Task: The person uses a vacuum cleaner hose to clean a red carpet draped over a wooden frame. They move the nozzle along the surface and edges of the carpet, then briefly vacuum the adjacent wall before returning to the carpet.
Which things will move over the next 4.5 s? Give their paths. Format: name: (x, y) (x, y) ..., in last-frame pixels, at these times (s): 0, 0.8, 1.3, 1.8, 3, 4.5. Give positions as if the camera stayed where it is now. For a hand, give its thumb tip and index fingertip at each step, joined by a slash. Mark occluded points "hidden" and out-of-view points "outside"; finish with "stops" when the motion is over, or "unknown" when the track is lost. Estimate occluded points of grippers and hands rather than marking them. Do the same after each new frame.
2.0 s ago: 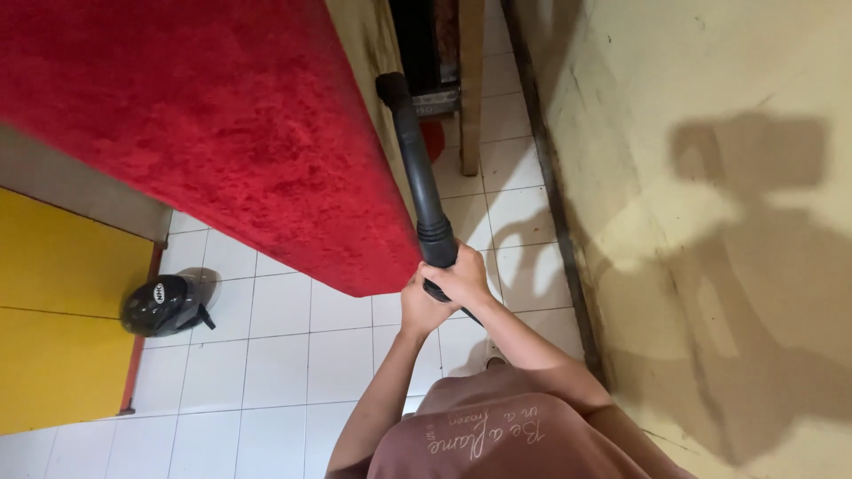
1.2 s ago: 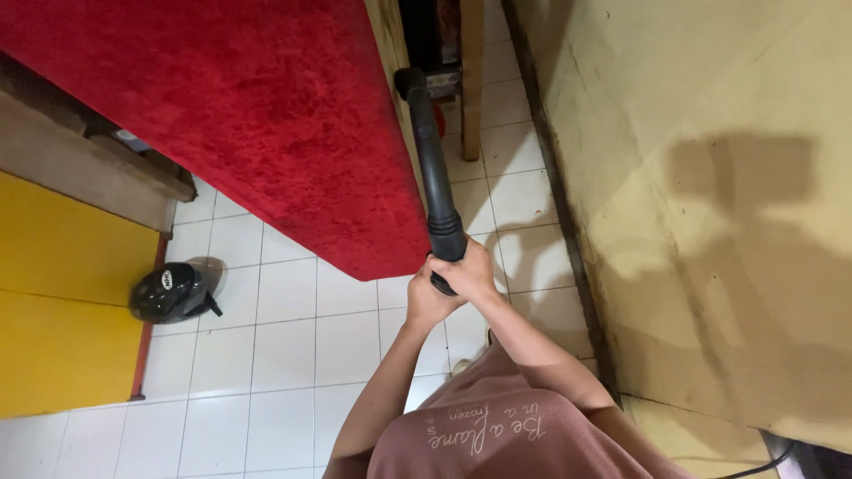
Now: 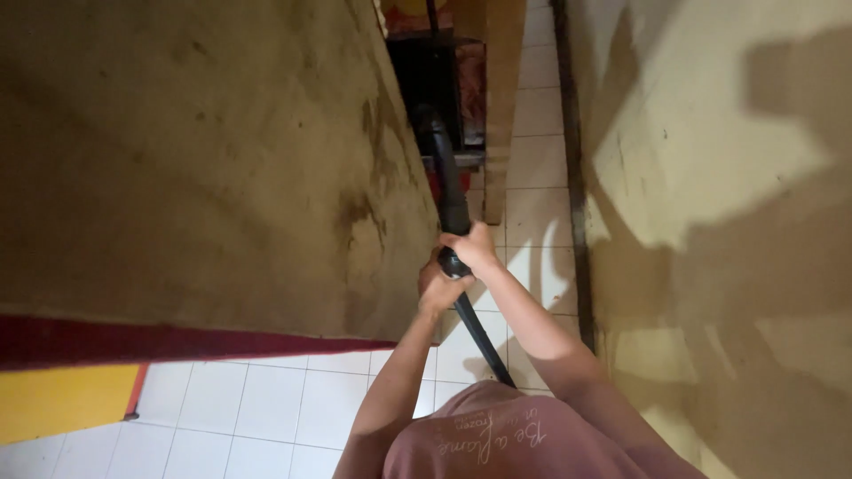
black vacuum hose with nozzle: (454, 210) (447, 228) (450, 263) (445, 292) (431, 365) (419, 420)
left hand: (476, 277)/(451, 252) (469, 290)/(446, 273) (469, 325)/(453, 323) (467, 355)/(450, 351) (443, 440)/(424, 415) outside/(404, 472)
right hand: (438, 239)/(449, 234) (433, 254)/(443, 254) (432, 288)/(440, 290) (427, 317)/(434, 319) (408, 392)/(416, 392) (394, 446)/(401, 447)

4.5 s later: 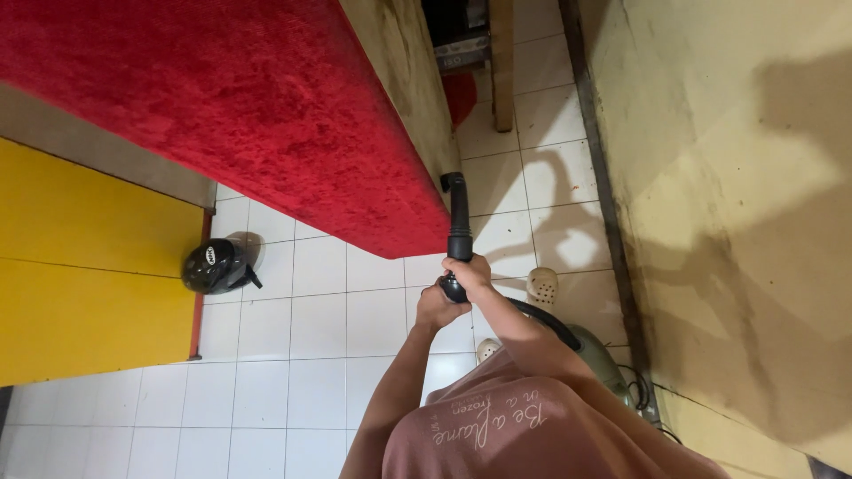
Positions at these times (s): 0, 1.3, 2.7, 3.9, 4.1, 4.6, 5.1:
black vacuum hose with nozzle: (459, 239) (482, 83) (458, 99) (447, 166) (445, 172) (446, 186) (455, 171)
left hand: (474, 306)/(451, 292) (506, 147)/(470, 136) (495, 155)/(466, 156) (480, 231)/(453, 221) (479, 238)/(452, 227) (480, 248)/(453, 234) (488, 229)/(461, 216)
right hand: (440, 263)/(446, 266) (464, 110)/(471, 114) (450, 123)/(460, 121) (434, 197)/(449, 190) (432, 203)/(448, 198) (432, 212)/(450, 208) (441, 195)/(458, 190)

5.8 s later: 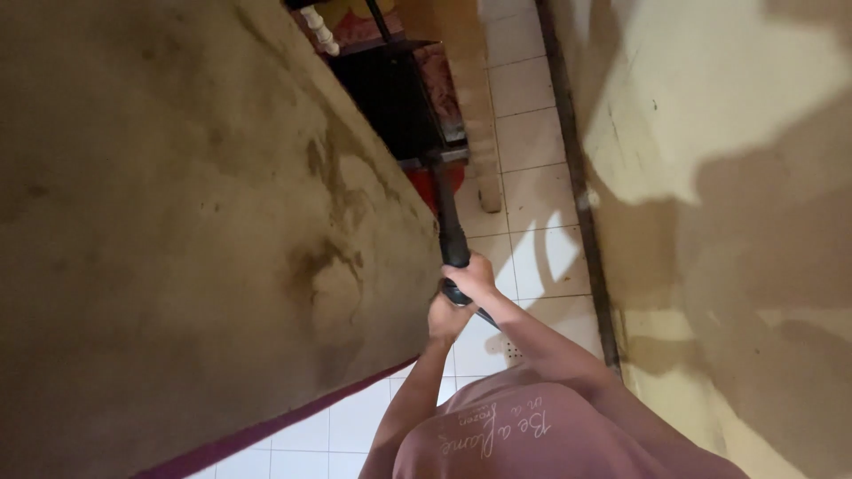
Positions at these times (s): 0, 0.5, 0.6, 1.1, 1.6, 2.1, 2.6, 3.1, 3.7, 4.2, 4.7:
black vacuum hose with nozzle: (453, 239) (434, 248) (435, 249) (432, 272) (423, 323) (410, 376) (406, 395) (406, 404) (435, 399) (481, 313) (452, 283)
left hand: (483, 300)/(461, 289) (466, 295)/(440, 291) (468, 297)/(440, 291) (472, 327)/(443, 320) (460, 385)/(431, 370) (445, 442)/(416, 421) (436, 461)/(407, 436) (434, 472)/(406, 445) (463, 461)/(433, 433) (504, 379)/(468, 350) (471, 337)/(457, 338)
right hand: (440, 270)/(452, 262) (421, 274)/(433, 266) (421, 276)/(434, 268) (420, 303)/(433, 293) (410, 359)/(425, 346) (394, 418)/(412, 403) (390, 435)/(405, 421) (387, 441)/(405, 424) (417, 435)/(433, 418) (461, 348)/(473, 339) (434, 308)/(442, 310)

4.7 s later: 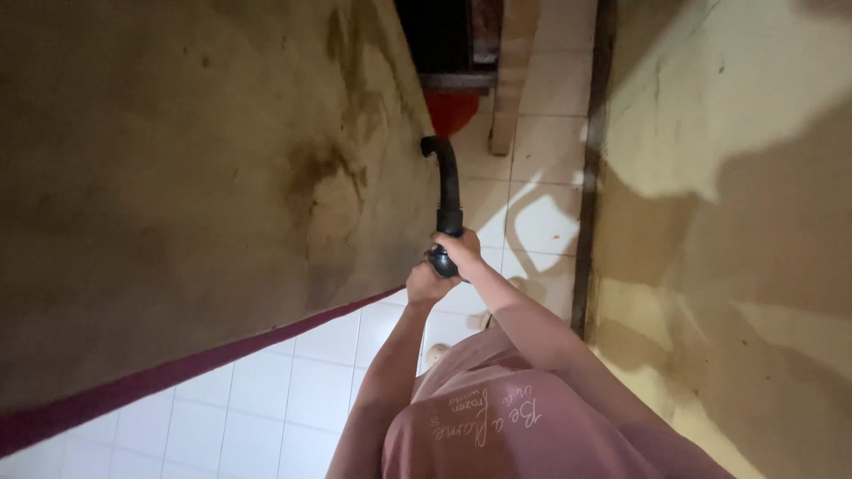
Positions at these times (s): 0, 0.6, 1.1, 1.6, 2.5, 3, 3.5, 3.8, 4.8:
black vacuum hose with nozzle: (450, 216) (435, 244) (422, 273) (415, 298) (414, 342) (410, 370) (420, 366) (448, 290) (459, 154)
left hand: (459, 273)/(443, 271) (452, 304)/(428, 293) (433, 338)/(410, 320) (424, 363)/(403, 342) (422, 410)/(400, 382) (418, 440)/(394, 407) (429, 433)/(408, 403) (449, 355)/(423, 320) (463, 214)/(446, 200)
right hand: (427, 238)/(435, 241) (414, 270)/(424, 270) (401, 298)/(409, 300) (394, 326)/(401, 329) (389, 374)/(402, 370) (383, 407)/(399, 397) (395, 402)/(412, 390) (418, 318)/(433, 311) (436, 174)/(444, 179)

